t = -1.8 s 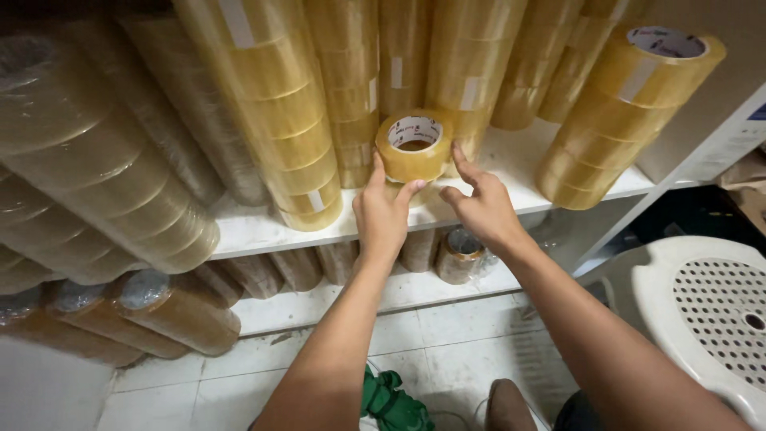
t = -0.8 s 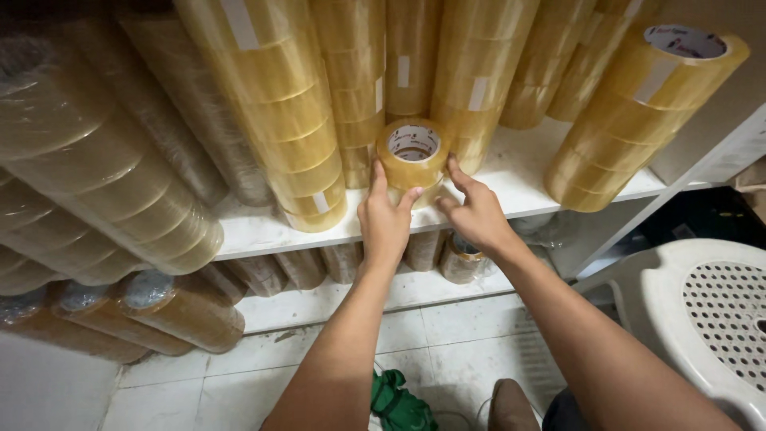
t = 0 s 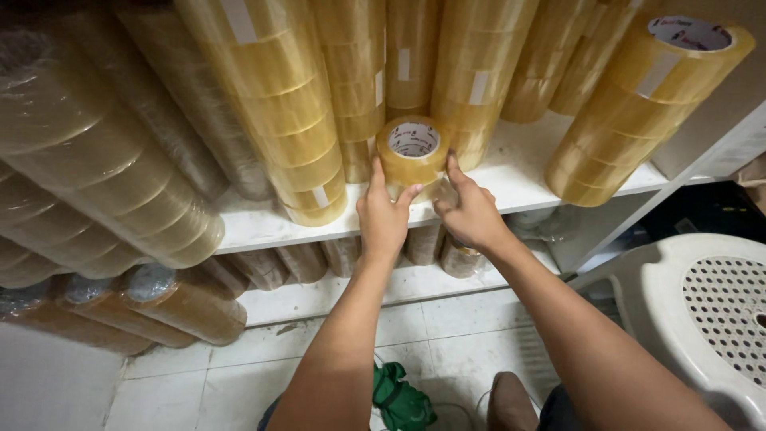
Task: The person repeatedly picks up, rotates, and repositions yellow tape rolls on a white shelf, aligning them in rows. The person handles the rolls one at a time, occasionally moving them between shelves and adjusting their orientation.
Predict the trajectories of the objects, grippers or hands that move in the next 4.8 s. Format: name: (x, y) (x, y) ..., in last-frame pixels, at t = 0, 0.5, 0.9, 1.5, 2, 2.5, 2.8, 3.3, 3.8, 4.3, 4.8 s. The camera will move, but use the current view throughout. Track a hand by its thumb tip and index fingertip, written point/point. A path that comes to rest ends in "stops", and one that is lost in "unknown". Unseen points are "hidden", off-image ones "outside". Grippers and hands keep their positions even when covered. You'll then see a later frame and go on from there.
yellow tape roll: (680, 57) (680, 57) (680, 57) (680, 57) (680, 57) (680, 57) (680, 57) (683, 47) (679, 52) (563, 74) (451, 122)
left hand: (418, 185)/(375, 157) (417, 188)/(376, 161) (414, 200)/(382, 173) (410, 229)/(391, 194) (402, 266)/(390, 225) (456, 253)/(452, 218) (510, 201)/(503, 171) (686, 77)/(638, 34) (669, 80)/(623, 42) (559, 113)/(511, 69) (447, 156)/(405, 121)
right hand: (436, 204)/(450, 155) (427, 207)/(450, 155) (444, 220)/(468, 165) (513, 240)/(533, 188) (579, 245)/(602, 198) (662, 194)/(703, 147) (723, 148)/outside (750, 60)/outside (750, 69)/outside (603, 118)/(631, 63) (473, 162)/(495, 116)

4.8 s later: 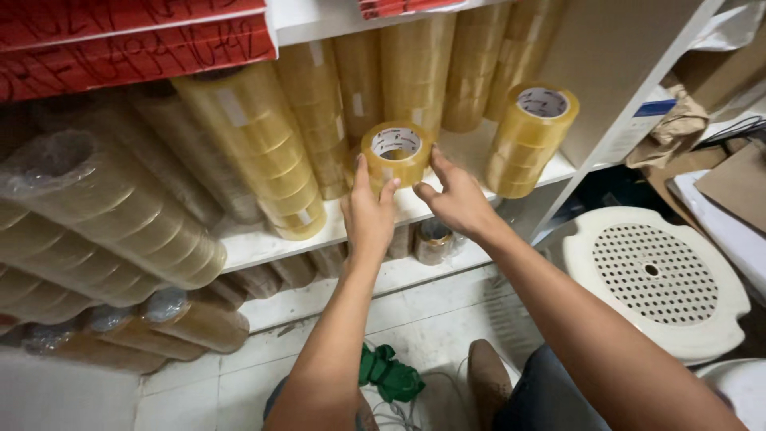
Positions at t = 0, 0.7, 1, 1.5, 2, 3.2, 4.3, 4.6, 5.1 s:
yellow tape roll: (396, 153) (370, 157) (369, 156) (370, 156) (371, 154) (385, 164) stops
left hand: (396, 179)/(362, 155) (369, 186)/(341, 163) (371, 185)/(340, 164) (381, 186)/(340, 170) (383, 186)/(341, 169) (459, 169)/(448, 159) (552, 146)/(501, 108) (541, 141)/(499, 110) (536, 139)/(493, 108)
right hand: (411, 186)/(426, 147) (386, 183)/(401, 146) (388, 190)/(403, 153) (388, 194)/(401, 154) (388, 201)/(402, 159) (487, 163)/(501, 116) (564, 139)/(581, 112) (562, 143)/(580, 113) (558, 146)/(576, 108)

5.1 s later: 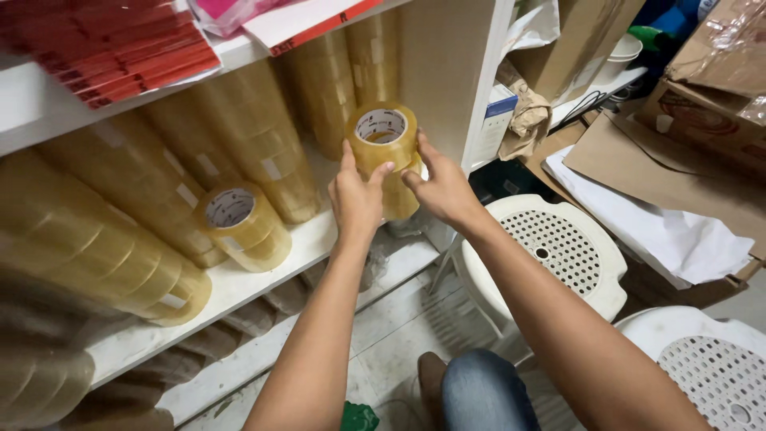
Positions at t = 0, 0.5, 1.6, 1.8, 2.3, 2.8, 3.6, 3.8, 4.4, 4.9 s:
yellow tape roll: (382, 136) (318, 171) (219, 209) (219, 206) (222, 199) stops
left hand: (389, 165)/(344, 141) (329, 202)/(279, 180) (230, 240)/(181, 227) (232, 232)/(184, 222) (235, 224)/(191, 221) (240, 228)/(188, 221) (241, 230)/(198, 225) stops
right hand: (404, 172)/(416, 129) (342, 210)/(353, 163) (233, 251)/(245, 200) (231, 244)/(245, 194) (236, 238)/(249, 190) (255, 248)/(262, 195) (258, 249)/(264, 199) (258, 249)/(265, 199) (254, 250)/(262, 198) (249, 250)/(263, 196)

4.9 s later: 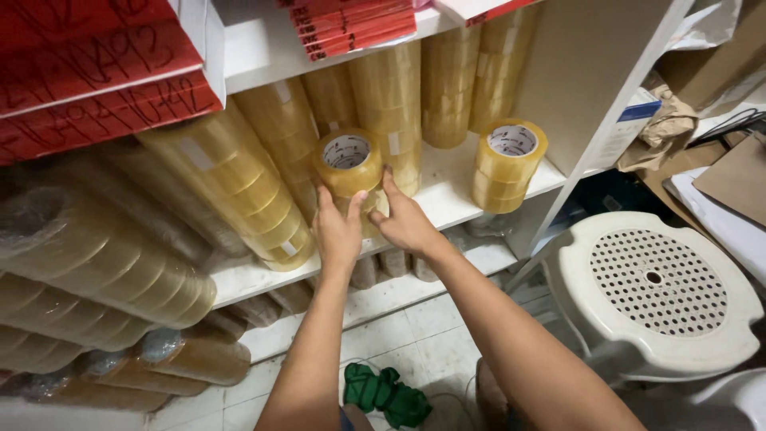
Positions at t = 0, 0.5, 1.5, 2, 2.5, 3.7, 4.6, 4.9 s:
yellow tape roll: (511, 150) (511, 150) (511, 149) (510, 149) (514, 145) (403, 157) (352, 157) (347, 151)
left hand: (362, 191)/(322, 183) (388, 210)/(373, 183) (523, 181)/(471, 146) (518, 175)/(473, 147) (519, 171)/(476, 141) (411, 194)/(364, 166) (359, 188)/(313, 164) (354, 179)/(312, 161)
right hand: (369, 211)/(384, 165) (438, 183)/(455, 131) (547, 175)/(558, 148) (537, 179)/(548, 148) (537, 177)/(552, 142) (429, 191)/(442, 142) (374, 193)/(390, 153) (371, 188)/(384, 142)

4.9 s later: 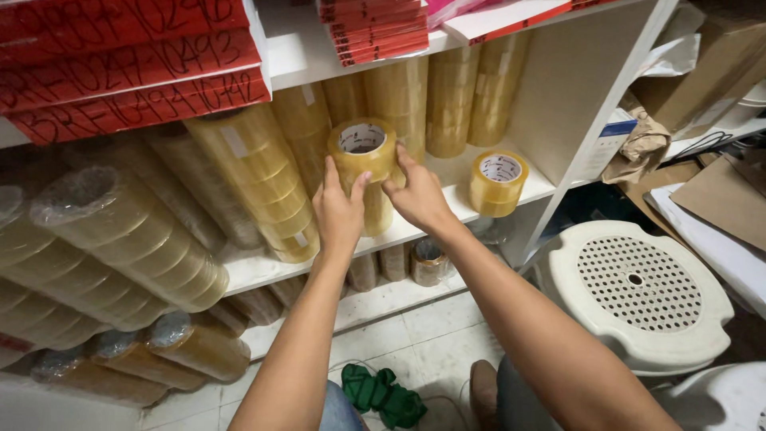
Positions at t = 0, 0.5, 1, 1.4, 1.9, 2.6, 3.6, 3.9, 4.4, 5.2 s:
yellow tape roll: (499, 177) (499, 177) (499, 177) (499, 177) (499, 177) (499, 177) (504, 174) (505, 171) (465, 151) (365, 136)
left hand: (366, 174)/(329, 158) (364, 167)/(326, 156) (363, 164)/(326, 153) (363, 162)/(337, 158) (361, 183)/(360, 172) (485, 201)/(479, 183) (501, 197)/(471, 174) (500, 195)/(472, 169) (464, 180)/(430, 152) (368, 167)/(325, 135)
right hand: (383, 180)/(395, 143) (372, 176)/(391, 138) (372, 170)/(394, 134) (374, 168)/(398, 134) (397, 196)/(412, 168) (529, 192)/(538, 168) (521, 198)/(536, 172) (521, 196)/(536, 168) (484, 182)/(497, 145) (388, 178)/(402, 128)

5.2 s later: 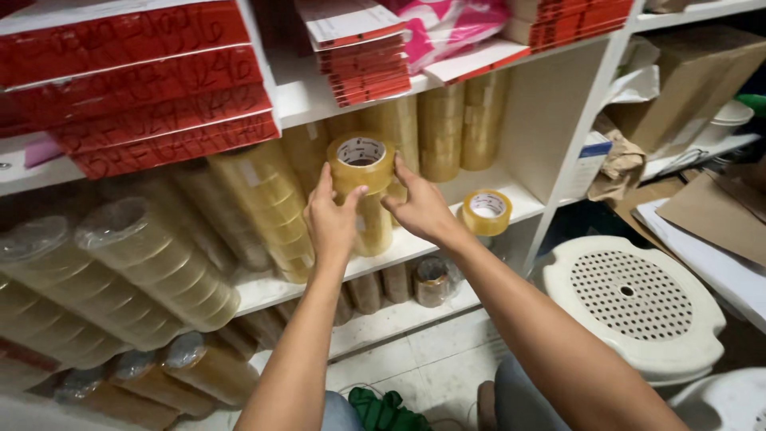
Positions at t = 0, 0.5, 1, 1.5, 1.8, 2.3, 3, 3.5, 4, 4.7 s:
yellow tape roll: (361, 163) (352, 154) (351, 150) stops
left hand: (365, 190)/(327, 164) (359, 176)/(323, 161) (358, 172)/(322, 167) (359, 175)/(320, 164) (360, 181)/(331, 175) (361, 193)/(332, 179) (462, 218)/(462, 207) (492, 231)/(462, 207) (491, 230)/(462, 212) (479, 217)/(446, 197)
right hand: (382, 198)/(393, 155) (368, 190)/(383, 147) (365, 179)/(380, 140) (368, 192)/(381, 147) (371, 195)/(382, 155) (385, 201)/(395, 162) (485, 201)/(494, 170) (507, 221)/(519, 200) (500, 224)/(515, 206) (487, 217)/(503, 193)

